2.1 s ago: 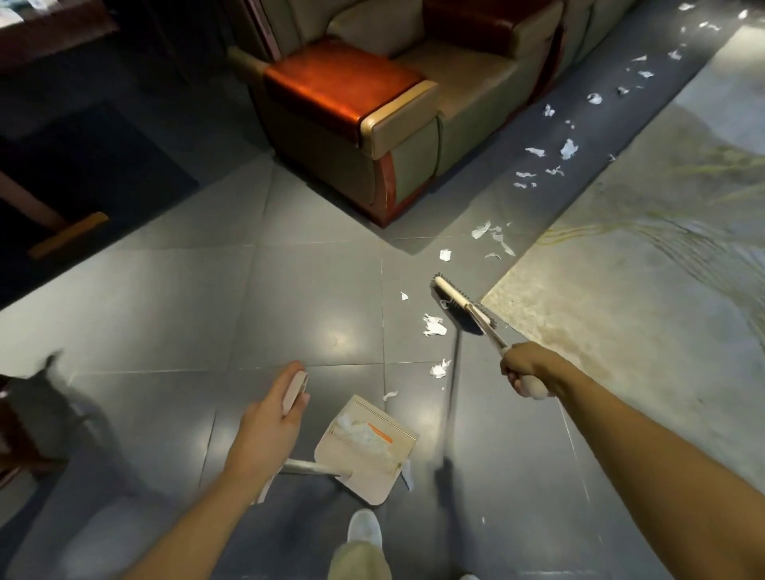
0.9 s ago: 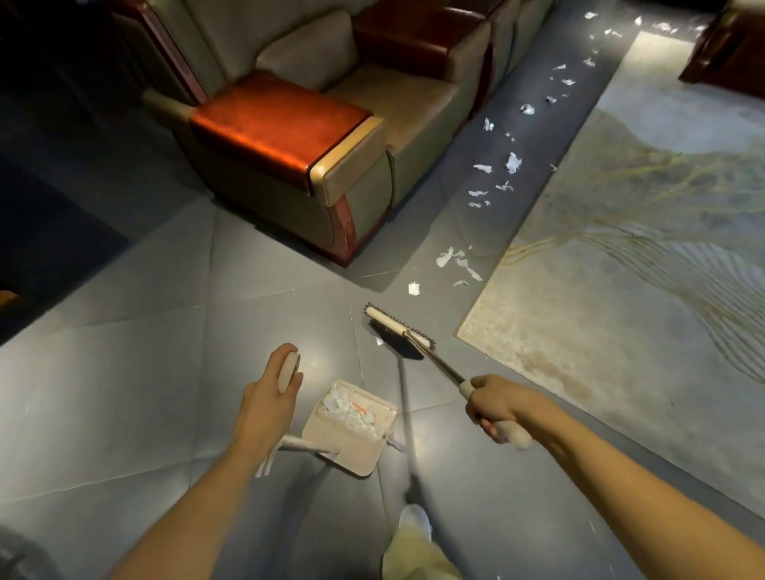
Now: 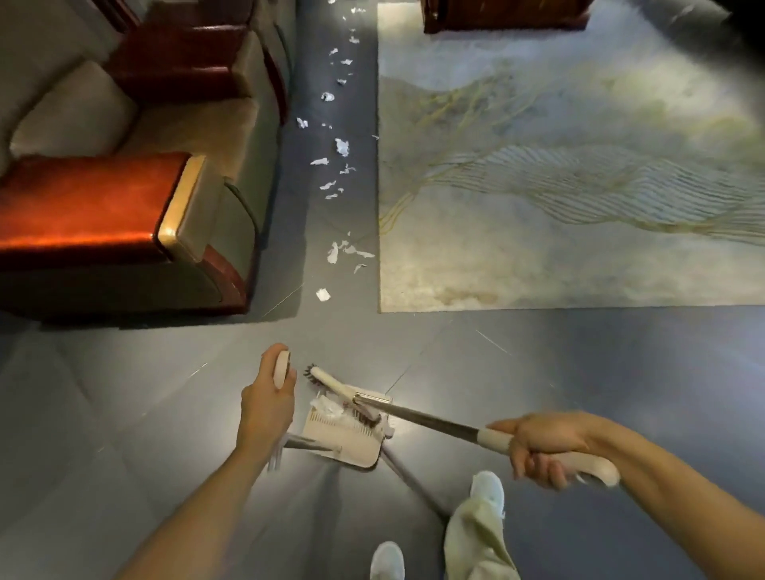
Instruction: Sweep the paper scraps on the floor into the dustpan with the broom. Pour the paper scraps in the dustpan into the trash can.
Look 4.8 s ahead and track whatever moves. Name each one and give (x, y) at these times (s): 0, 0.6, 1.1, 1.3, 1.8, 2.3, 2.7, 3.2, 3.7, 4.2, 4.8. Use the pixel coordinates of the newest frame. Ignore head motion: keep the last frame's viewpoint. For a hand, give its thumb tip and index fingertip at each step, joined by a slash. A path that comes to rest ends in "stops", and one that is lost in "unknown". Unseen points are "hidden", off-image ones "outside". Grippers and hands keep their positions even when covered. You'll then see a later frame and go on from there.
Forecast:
broom with metal handle: (418, 419) (681, 315) outside outside outside outside outside outside outside outside outside
beige long-handled dustpan: (344, 431) (585, 309) outside outside outside outside outside outside outside outside outside
white paper scraps: (331, 407) (525, 305) (740, 264) outside outside outside outside outside outside outside outside
left hand: (293, 367)/(285, 347) (532, 253)/(542, 232) outside outside outside outside outside outside outside outside outside
right hand: (520, 474)/(480, 445) (744, 411)/(713, 378) outside outside outside outside outside outside outside outside outside

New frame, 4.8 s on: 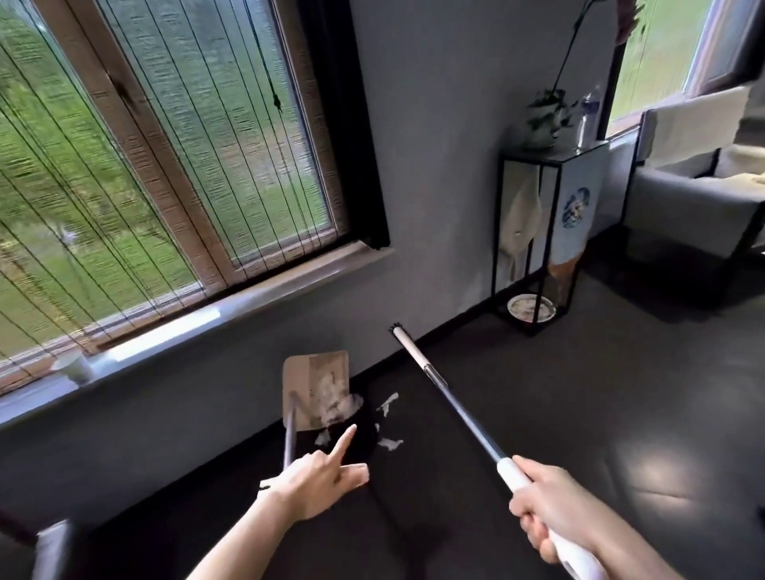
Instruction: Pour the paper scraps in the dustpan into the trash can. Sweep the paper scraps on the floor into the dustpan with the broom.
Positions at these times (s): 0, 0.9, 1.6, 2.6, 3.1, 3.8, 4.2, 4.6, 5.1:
broom with metal handle: (458, 407) (446, 397) (414, 422) (406, 414) (402, 410) outside hidden hidden hidden
beige long-handled dustpan: (314, 390) (304, 376) (308, 378) (314, 400) (288, 383) outside hidden hidden hidden
white paper scraps: (336, 403) (332, 420) (332, 420) (332, 420) (332, 420) (332, 420) (332, 420) hidden hidden
left hand: (365, 471)/(355, 427) (355, 474)/(335, 441) (332, 523)/(314, 480) (374, 566)/(365, 513) (337, 513)/(326, 458) outside unknown
right hand: (514, 507)/(496, 486) (485, 476)/(465, 448) (455, 488)/(444, 470) (449, 480)/(438, 455) (444, 469)/(431, 448) outside unknown

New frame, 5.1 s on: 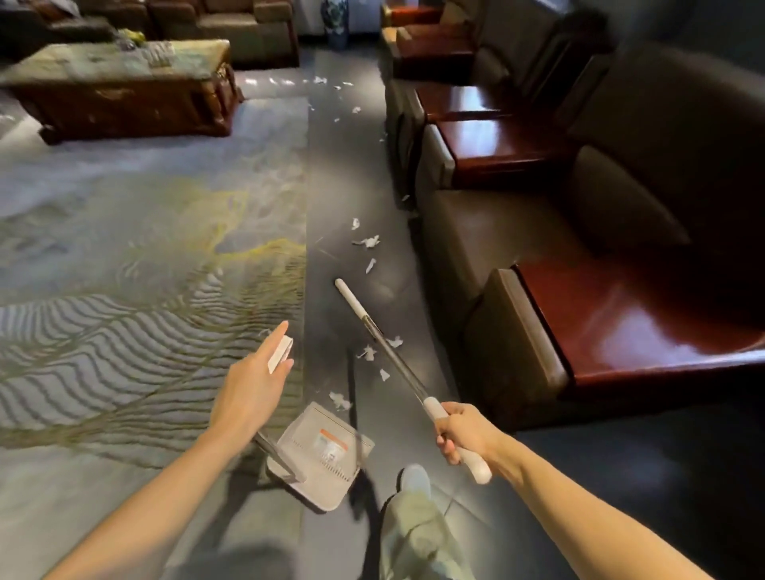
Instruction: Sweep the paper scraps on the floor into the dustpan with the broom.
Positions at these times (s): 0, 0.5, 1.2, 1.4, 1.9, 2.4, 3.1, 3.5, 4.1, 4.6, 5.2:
broom with metal handle: (392, 355) (371, 258) (317, 99) (327, 76) (335, 34) (343, 12) (338, 0) (347, 4) (341, 15) (344, 18) (343, 28)
beige long-handled dustpan: (318, 456) (327, 264) (283, 92) (296, 83) (314, 42) (326, 22) (323, 4) (325, 3) (324, 5) (320, 10) (322, 19)
white paper scraps: (355, 110) (355, 110) (355, 110) (355, 110) (355, 110) (355, 110) (355, 110) (355, 110) (335, 9) (331, 15) (332, 36)
left hand: (287, 356)/(283, 318) (270, 210)/(260, 189) (261, 71)/(256, 50) (274, 55)/(271, 38) (292, 18)/(288, 7) outside outside outside outside (308, 3)/outside (307, 12)/(303, 7)
right hand: (437, 433)/(423, 415) (420, 289)/(412, 287) (337, 127)/(338, 124) (342, 101)/(342, 100) (349, 51)/(348, 53) (356, 23)/(355, 26) (350, 6)/(351, 8) (355, 6)/(356, 10) (351, 16)/(352, 20) (357, 20)/(357, 23) (353, 30)/(353, 37)

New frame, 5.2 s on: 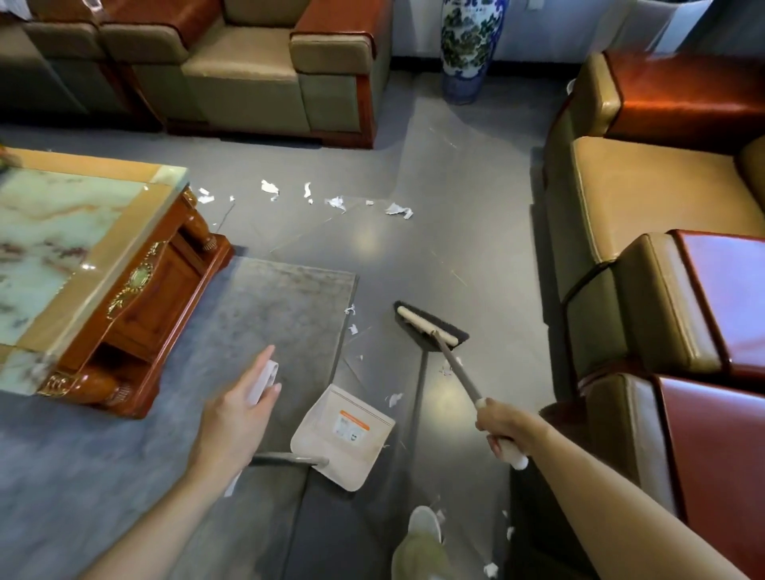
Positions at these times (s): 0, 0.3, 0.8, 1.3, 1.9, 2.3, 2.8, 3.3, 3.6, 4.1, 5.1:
broom with metal handle: (452, 359) (413, 475) (381, 402) (357, 337) outside (451, 556) (475, 495) outside outside outside outside
beige long-handled dustpan: (342, 438) (300, 564) (297, 558) (308, 483) outside outside outside outside outside outside outside
white paper scraps: (396, 399) (373, 416) (376, 412) (376, 412) (366, 489) (382, 523) (382, 523) hidden hidden hidden hidden
left hand: (277, 388)/(269, 349) (239, 491)/(233, 443) (242, 499)/(235, 454) (263, 484)/(255, 436) (232, 576)/(224, 519) outside/(230, 560) (273, 560)/(273, 506) outside/(256, 549) outside outside outside
right hand: (488, 421)/(482, 416) (457, 557)/(461, 552) (423, 449)/(417, 446) (392, 376)/(394, 373) outside outside outside/(499, 560) outside outside outside unknown

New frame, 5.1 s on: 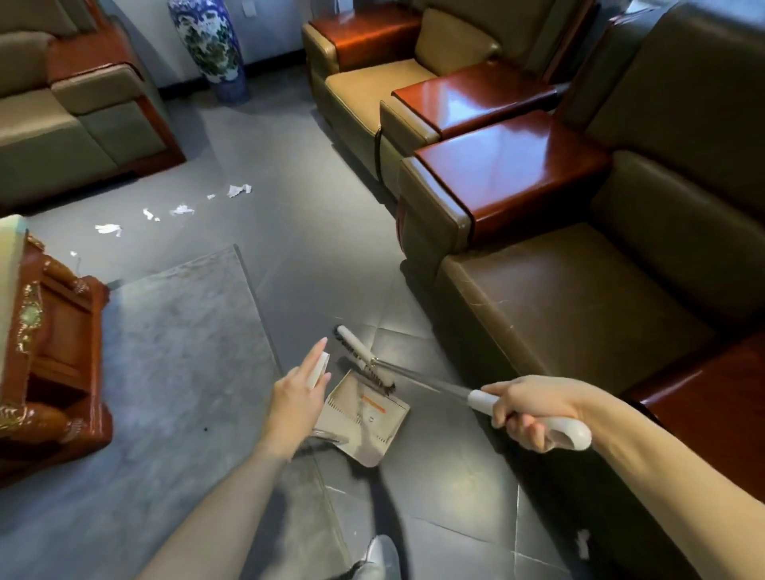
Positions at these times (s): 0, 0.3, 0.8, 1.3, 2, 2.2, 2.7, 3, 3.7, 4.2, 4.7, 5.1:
broom with metal handle: (416, 377) (444, 434) outside outside outside outside hidden hidden hidden hidden hidden hidden
beige long-handled dustpan: (361, 419) (388, 540) outside outside hidden hidden hidden hidden hidden hidden hidden hidden
left hand: (327, 375)/(325, 338) (315, 516)/(300, 473) outside outside unknown
right hand: (500, 420)/(477, 396) (515, 482)/(489, 453) outside outside outside outside unknown

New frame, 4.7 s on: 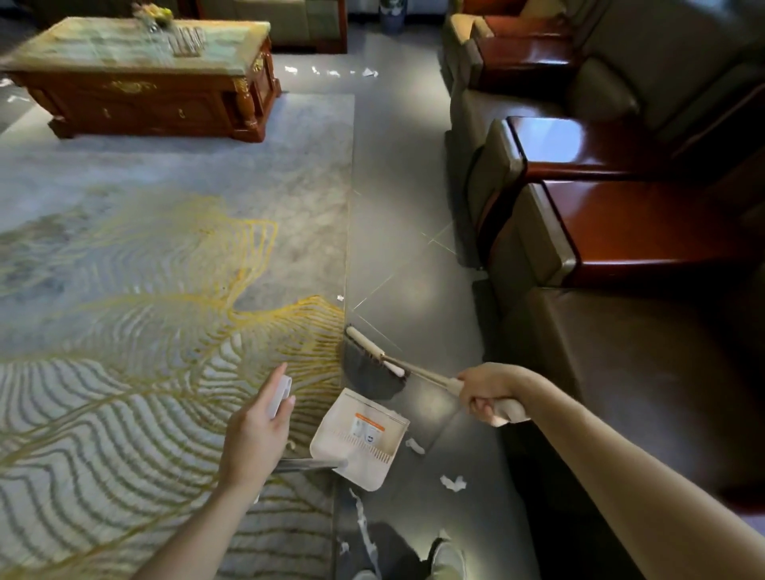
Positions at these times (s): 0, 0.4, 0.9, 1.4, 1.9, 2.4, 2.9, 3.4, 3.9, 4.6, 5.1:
broom with metal handle: (414, 370) (396, 288) (381, 289) (434, 453) (477, 489) (403, 325) (400, 349) (423, 386) (419, 376) (412, 551) (391, 545)
beige long-handled dustpan: (359, 439) (371, 364) (350, 347) (361, 510) outside (383, 492) (379, 469) (389, 529) (386, 511) outside outside
white paper scraps: (389, 277) (389, 277) (389, 277) (401, 432) (400, 451) stops
left hand: (291, 400)/(284, 369) (305, 361)/(299, 330) (301, 355)/(294, 324) (294, 482)/(282, 442) outside/(288, 559) (333, 484)/(316, 447) (317, 471)/(301, 438) (348, 520)/(329, 479) (358, 499)/(339, 460) outside outside
right hand: (469, 406)/(453, 401) (431, 328)/(427, 329) (419, 318)/(416, 319) (504, 504)/(493, 495) (566, 517)/(537, 496) (431, 347)/(427, 345) (462, 383)/(447, 374) (497, 392)/(473, 389) (472, 406)/(465, 396) (523, 574)/(484, 544) (478, 579)/(458, 553)

